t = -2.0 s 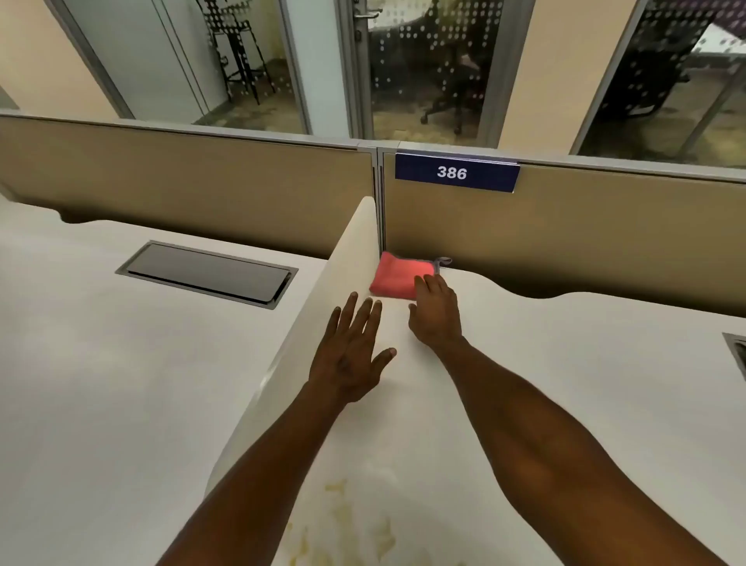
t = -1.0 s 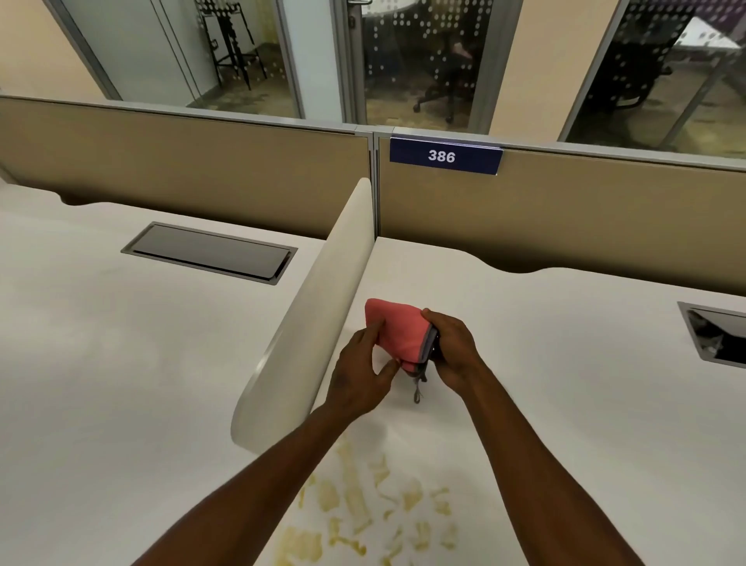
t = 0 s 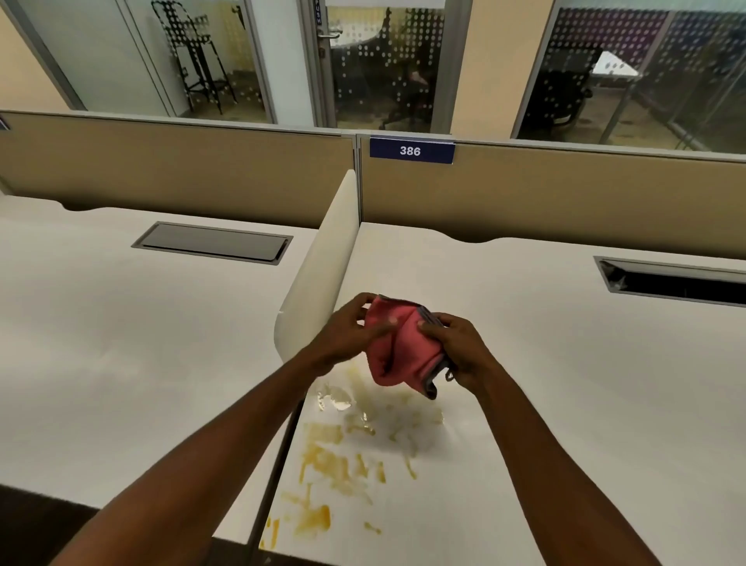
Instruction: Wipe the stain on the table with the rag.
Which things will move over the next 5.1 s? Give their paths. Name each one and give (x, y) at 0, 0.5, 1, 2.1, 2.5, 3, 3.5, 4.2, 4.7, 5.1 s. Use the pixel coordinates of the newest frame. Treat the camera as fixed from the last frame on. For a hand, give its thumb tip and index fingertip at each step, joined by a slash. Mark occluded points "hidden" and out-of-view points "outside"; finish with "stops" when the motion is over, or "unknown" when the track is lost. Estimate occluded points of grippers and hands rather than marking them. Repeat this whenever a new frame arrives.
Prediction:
red rag with grey trim: (403, 345) (410, 354) (408, 354) (432, 373) (437, 384) (438, 392) (439, 417) (434, 433) (420, 464) (378, 504)
left hand: (397, 322)/(389, 304) (414, 368)/(413, 315) (392, 342)/(408, 319) (386, 381)/(405, 379) (395, 411)/(406, 397) (294, 407)/(301, 400) (260, 452)/(260, 430) (271, 466)/(264, 433) (273, 481)/(263, 440) (278, 481)/(266, 438)
right hand: (418, 325)/(415, 322) (414, 324)/(409, 336) (418, 359)/(409, 331) (469, 405)/(457, 398) (462, 422)/(459, 417) (399, 391)/(422, 362) (411, 426)/(419, 385) (405, 430)/(416, 398) (391, 462)/(399, 425) (354, 509)/(355, 464)

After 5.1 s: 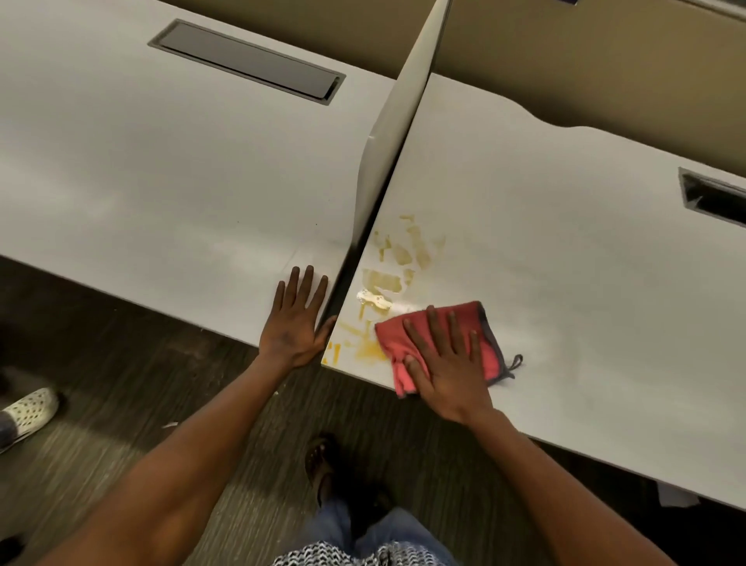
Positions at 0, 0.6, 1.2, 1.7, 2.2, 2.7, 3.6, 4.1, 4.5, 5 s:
red rag with grey trim: (439, 345) (455, 315) (442, 253) (459, 248) (419, 252) (382, 262) (382, 262) (371, 267) (381, 242) (416, 240)
left hand: (333, 315)/(321, 277) (338, 305)/(323, 264) (338, 290)/(316, 251) (339, 291)/(317, 251) (338, 290)/(315, 251) (327, 290)/(313, 249) (319, 289)/(310, 250) (319, 288)/(309, 250) (321, 290)/(314, 252) (327, 292)/(326, 258)
right hand: (412, 348)/(417, 311) (424, 309)/(434, 278) (417, 250)/(419, 223) (440, 243)/(440, 220) (400, 251)/(390, 228) (364, 273)/(350, 262) (364, 277)/(353, 265) (350, 280)/(346, 281) (358, 257)/(353, 255) (392, 254)/(387, 224)

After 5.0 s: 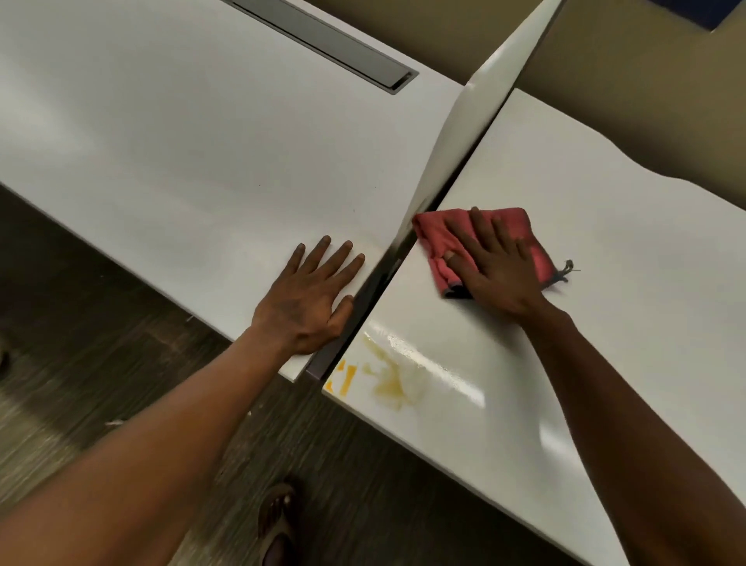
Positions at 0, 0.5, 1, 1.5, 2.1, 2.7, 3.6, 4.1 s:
red rag with grey trim: (484, 251) (529, 304) (533, 326) (561, 433) (497, 368) (416, 291) (428, 378) (424, 364)
left hand: (350, 293)/(358, 250) (350, 293)/(358, 250) (351, 293)/(358, 249) (362, 299)/(362, 250) (353, 293)/(351, 245) (353, 300)/(354, 244) (339, 313)/(345, 263) (340, 314)/(349, 266)
right hand: (447, 262)/(447, 224) (491, 296)/(501, 259) (488, 316)/(498, 275) (534, 456)/(515, 399) (476, 391)/(455, 340) (375, 301)/(367, 258) (406, 416)/(396, 345) (377, 377)/(381, 309)

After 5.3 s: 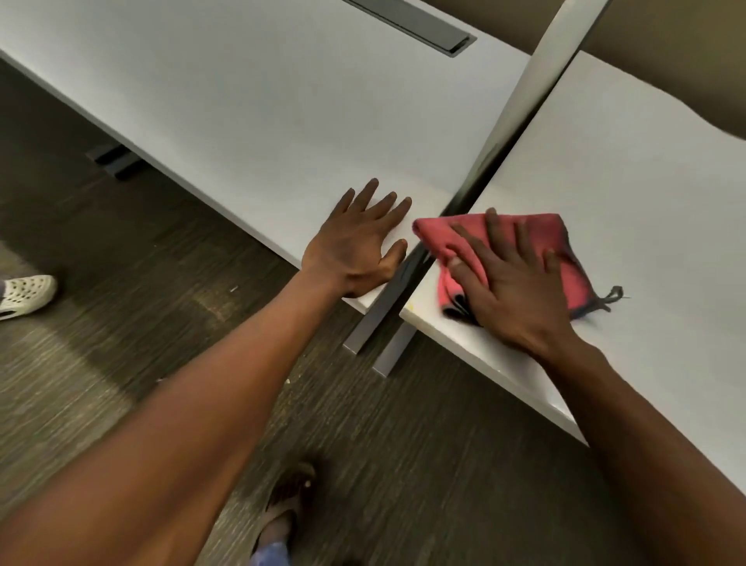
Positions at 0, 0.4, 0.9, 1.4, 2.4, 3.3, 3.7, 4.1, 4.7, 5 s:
red rag with grey trim: (508, 265) (513, 237) (487, 247) (462, 251) (435, 252) (453, 239) (456, 244) (458, 248) (499, 338) (467, 319)
left hand: (402, 241)/(404, 197) (389, 235)/(395, 196) (384, 230)/(396, 189) (378, 231)/(390, 189) (381, 228)/(388, 185) (389, 237)/(397, 194) (390, 236)/(397, 196) (387, 231)/(393, 192) stops
right hand: (455, 261)/(460, 214) (476, 233)/(476, 194) (449, 248)/(449, 212) (436, 258)/(415, 251) (427, 258)/(409, 264) (441, 248)/(429, 257) (439, 249)/(420, 251) (436, 255)/(425, 245) (468, 378)/(473, 311) (411, 340)/(434, 271)

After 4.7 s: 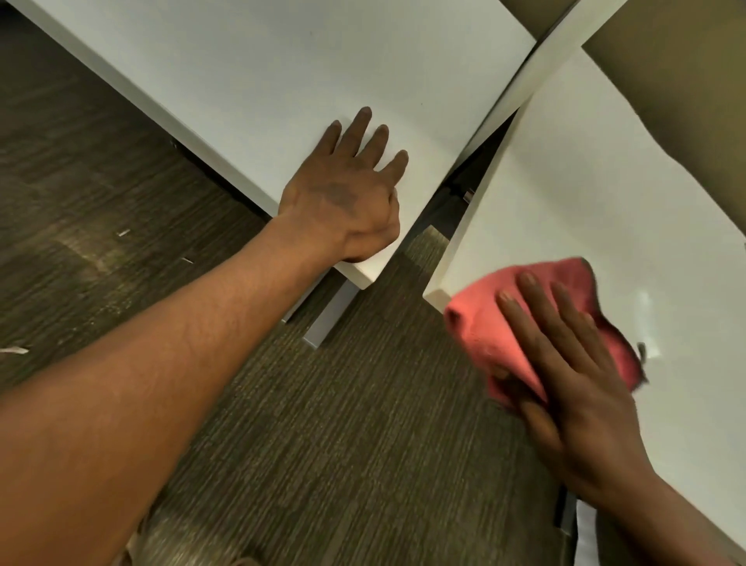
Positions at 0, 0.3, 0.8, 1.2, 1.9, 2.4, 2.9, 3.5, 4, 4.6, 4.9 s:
red rag with grey trim: (542, 333) (511, 308) (525, 335) (489, 304) (486, 283) (481, 279) (483, 262) (500, 288) (566, 358) (544, 246) (539, 226)
left hand: (393, 185)/(402, 139) (393, 185)/(402, 141) (393, 186)/(398, 145) (385, 185)/(396, 147) (391, 186)/(399, 147) (388, 185)/(398, 147) (388, 184)/(399, 147) (387, 187)/(401, 144) (392, 193)/(408, 150) (398, 193)/(414, 149) (411, 195)/(412, 151)
right hand: (499, 377)/(508, 298) (432, 328)/(473, 245) (436, 327)/(484, 267) (409, 322)/(423, 270) (466, 288)/(426, 256) (456, 278)/(426, 250) (448, 268)/(422, 250) (424, 279)/(453, 218) (506, 335)/(523, 282) (500, 224)/(513, 178) (509, 188)/(520, 152)

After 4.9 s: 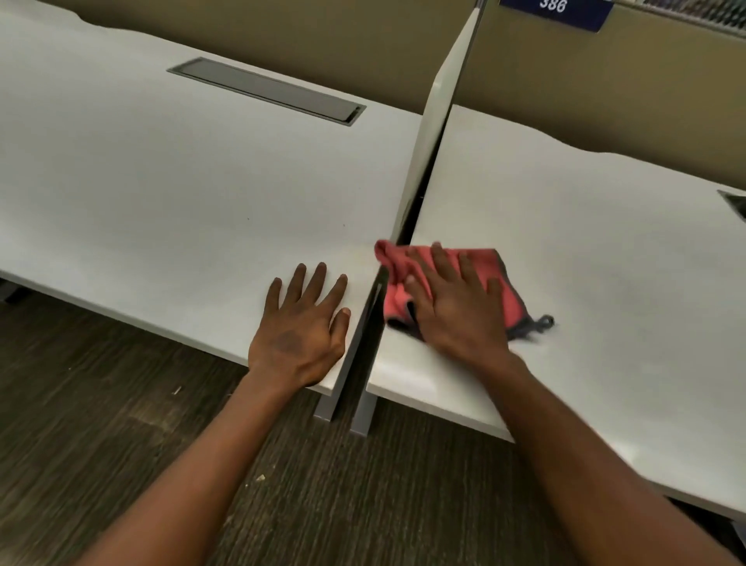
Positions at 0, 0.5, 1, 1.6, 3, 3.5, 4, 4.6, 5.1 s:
red rag with grey trim: (452, 291) (427, 321) (431, 305) (446, 378) (699, 413) (665, 379) (620, 364) (473, 348) (461, 262)
left hand: (344, 308)/(340, 271) (344, 307)/(341, 272) (345, 309)/(340, 272) (339, 309)/(337, 274) (481, 329)/(432, 280) (371, 284)/(348, 262) (387, 286)/(366, 256) (382, 286)/(371, 252) (380, 285)/(371, 247)
right hand: (412, 275)/(416, 241) (380, 333)/(368, 312) (392, 311)/(380, 287) (393, 416)/(397, 351) (641, 382)/(644, 340) (604, 345)/(618, 311) (571, 360)/(573, 309) (419, 374)/(421, 309) (414, 258)/(425, 225)

